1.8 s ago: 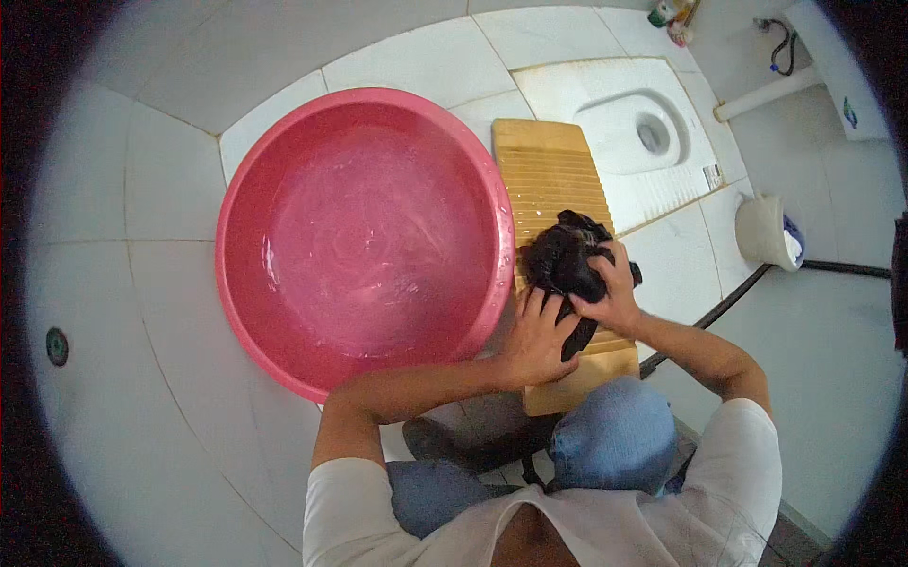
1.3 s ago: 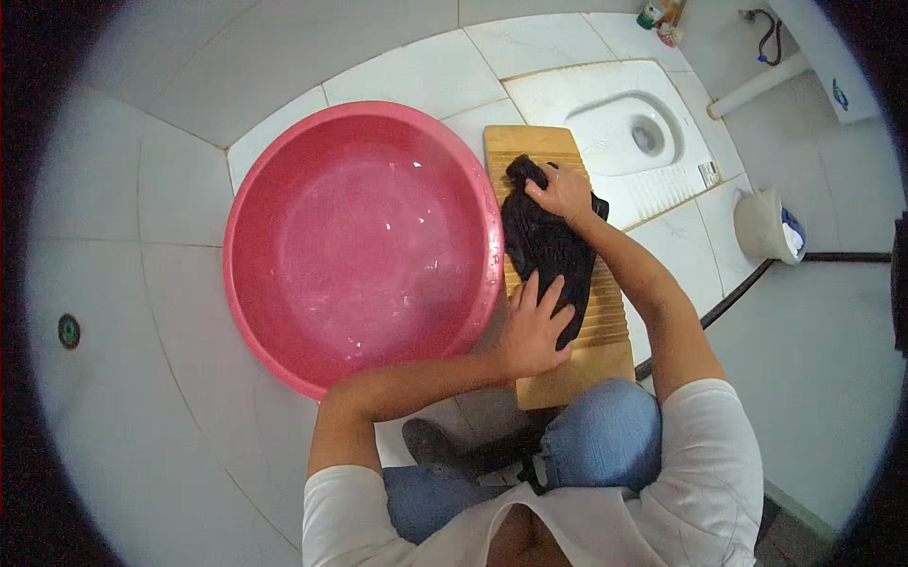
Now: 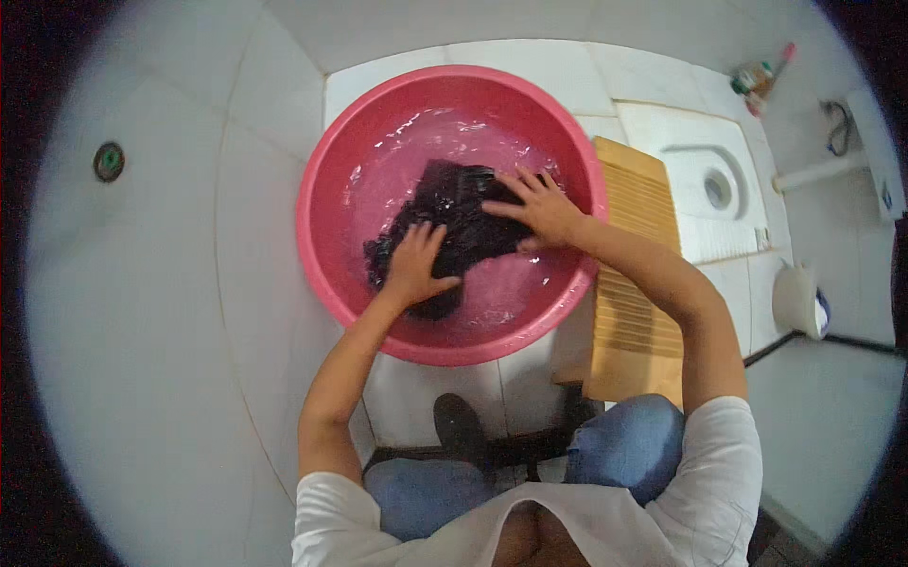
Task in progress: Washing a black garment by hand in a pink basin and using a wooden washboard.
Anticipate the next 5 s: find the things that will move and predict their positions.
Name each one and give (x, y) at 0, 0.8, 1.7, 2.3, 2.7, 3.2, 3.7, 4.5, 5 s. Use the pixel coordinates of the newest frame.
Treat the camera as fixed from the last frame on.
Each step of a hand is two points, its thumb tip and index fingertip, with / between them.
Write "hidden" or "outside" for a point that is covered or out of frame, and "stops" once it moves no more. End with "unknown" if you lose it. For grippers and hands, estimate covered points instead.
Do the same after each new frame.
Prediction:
black garment: (457, 223) (454, 225) (479, 260) (468, 193) (469, 193) (469, 227) (475, 192) (457, 201) (475, 208)
left hand: (455, 279)/(446, 225) (432, 257)/(416, 229) (457, 244)/(469, 250) (433, 143)/(419, 124) (483, 240)/(478, 236) (457, 234)/(475, 238) (363, 213)/(361, 202) (463, 273)/(455, 248) (423, 219)/(419, 207)
right hand: (527, 245)/(490, 206) (526, 243)/(496, 223) (505, 247)/(491, 212) (546, 238)/(553, 202) (526, 206)/(534, 189) (507, 212)/(500, 204) (573, 158)/(571, 143) (525, 251)/(519, 233) (558, 175)/(540, 168)

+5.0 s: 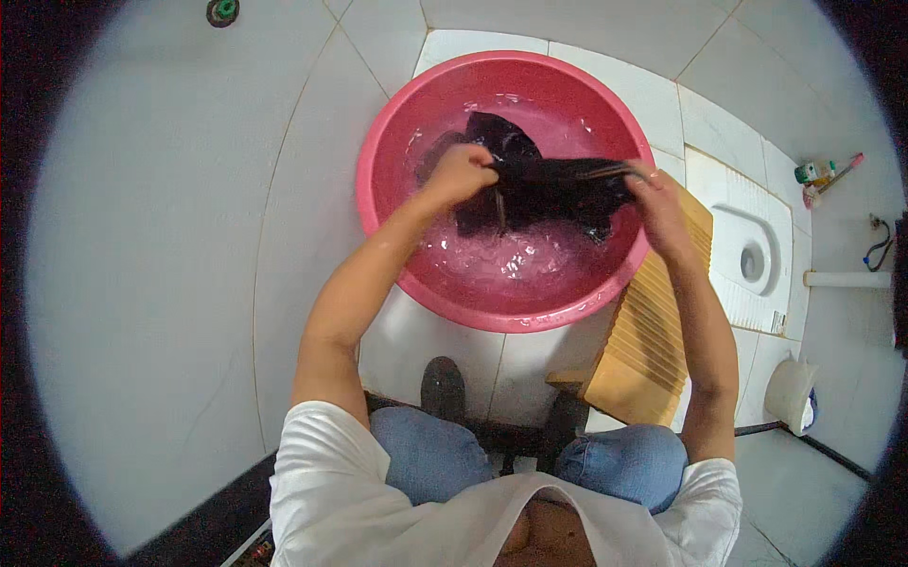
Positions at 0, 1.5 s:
black garment: (539, 187) (505, 194)
left hand: (487, 182)/(486, 171) (557, 245)/(555, 239)
right hand: (623, 182)/(609, 171) (532, 305)/(550, 225)

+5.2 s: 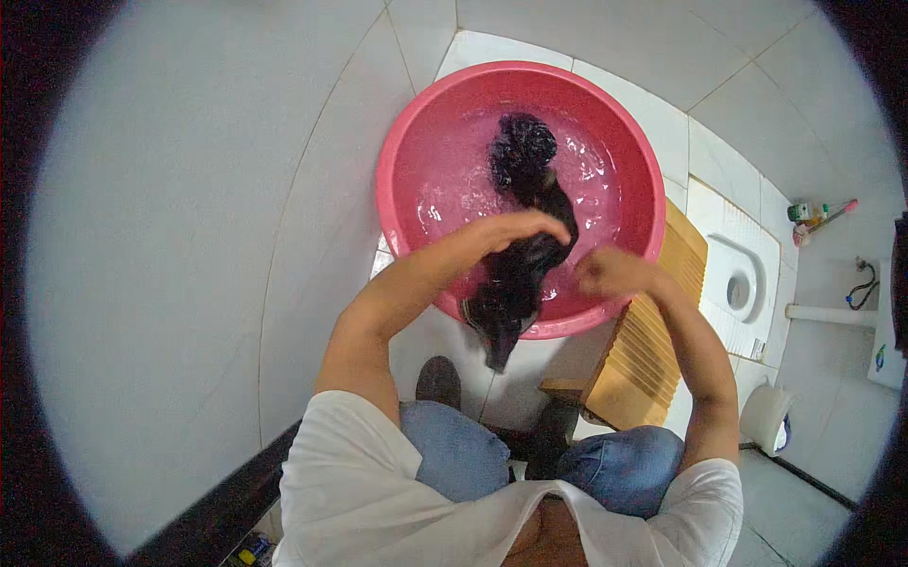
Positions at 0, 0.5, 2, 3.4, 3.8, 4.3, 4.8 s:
black garment: (532, 227) (545, 255) (523, 228) (609, 292) (633, 294) (634, 298) (625, 286)
left hand: (569, 241)/(567, 247) (553, 337)/(544, 324) (512, 262)/(514, 201) (666, 334)/(656, 318) (667, 351)/(659, 332) (657, 361)/(655, 334) (656, 355)/(654, 339)
right hand: (581, 290)/(574, 277) (541, 238)/(542, 217) (583, 224)/(575, 201) (656, 328)/(660, 328) (660, 357)/(671, 333) (661, 368)/(676, 352) (652, 364)/(662, 346)

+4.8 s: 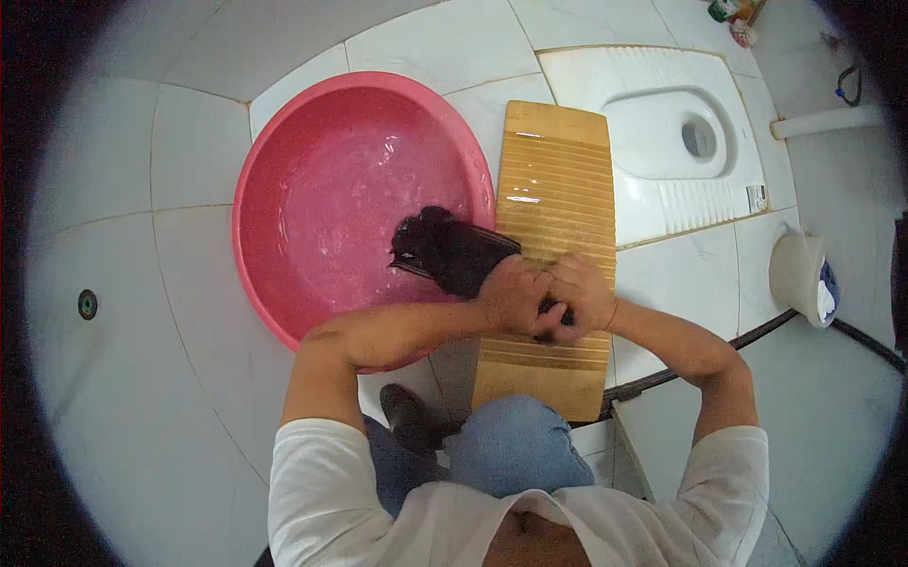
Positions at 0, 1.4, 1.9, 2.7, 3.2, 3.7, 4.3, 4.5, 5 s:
black garment: (468, 258) (367, 239) (379, 248) (386, 240) (514, 249) (459, 260) (473, 236) (452, 252) (455, 251)
left hand: (553, 311)/(543, 293) (391, 273)/(361, 233) (387, 298)/(356, 250) (390, 255)/(358, 204) (531, 267)/(526, 204) (570, 320)/(561, 290) (571, 233)/(558, 232) (562, 268)/(549, 255) (555, 269)/(543, 254)
right hand: (552, 324)/(554, 299) (396, 213)/(367, 204) (420, 239)/(406, 228) (404, 252)/(394, 208) (620, 282)/(628, 240) (567, 314)/(570, 294) (568, 242)/(569, 226) (564, 272)/(573, 259) (562, 265)/(575, 250)

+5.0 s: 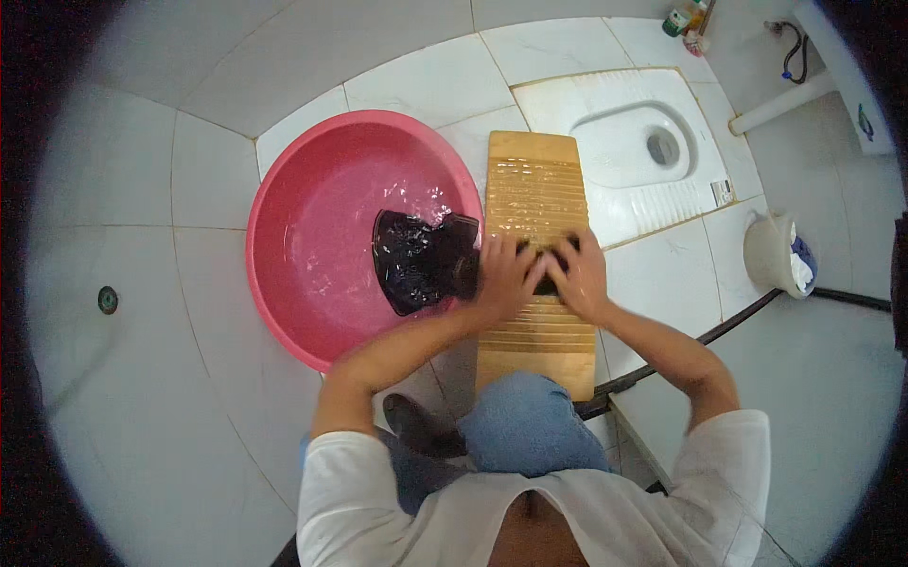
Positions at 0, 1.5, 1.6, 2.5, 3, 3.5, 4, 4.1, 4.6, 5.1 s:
black garment: (451, 261) (381, 270) (374, 267) (383, 247) (385, 253) (393, 270) (517, 233) (524, 253) (480, 274) (473, 266)
left hand: (538, 268)/(527, 258) (342, 241)/(385, 220) (337, 244)/(375, 215) (384, 307)/(381, 278) (374, 311)/(367, 301) (381, 310)/(391, 265) (452, 301)/(464, 251) (471, 292)/(483, 256) (552, 285)/(534, 254) (554, 249)/(544, 247)
right hand: (544, 264)/(554, 252) (397, 311)/(387, 298) (392, 322)/(379, 300) (400, 243)/(379, 208) (416, 270)/(394, 242) (417, 261)/(392, 230) (577, 213)/(571, 189) (581, 254)/(580, 220) (557, 268)/(559, 259) (551, 257)/(553, 239)

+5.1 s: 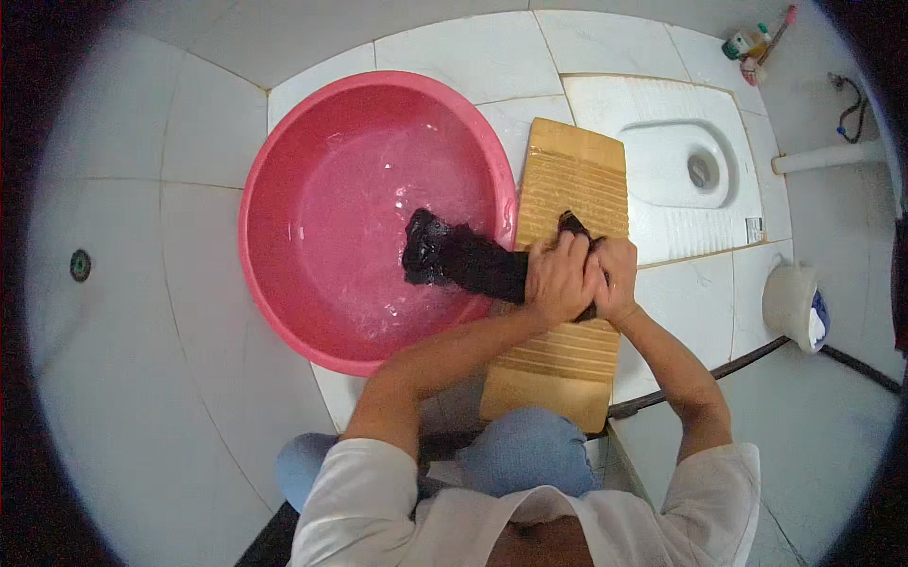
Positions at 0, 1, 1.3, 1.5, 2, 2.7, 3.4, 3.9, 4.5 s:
black garment: (499, 266) (485, 270) (491, 267) (533, 292) (356, 216) (388, 236) (403, 256) (374, 255) (321, 228)
left hand: (593, 264)/(581, 259) (587, 312)/(579, 300) (590, 273)/(576, 258) (539, 332)/(540, 258) (347, 255)/(318, 201) (361, 298)/(356, 257) (361, 301)/(372, 264) (345, 269)/(342, 224) (306, 208)/(285, 172)
right hand: (588, 272)/(594, 252) (583, 325)/(575, 299) (589, 277)/(587, 268) (569, 294)/(578, 277) (422, 206)/(444, 185) (432, 222)/(399, 205) (457, 242)/(443, 229) (461, 255)/(452, 229) (467, 258)/(472, 250)

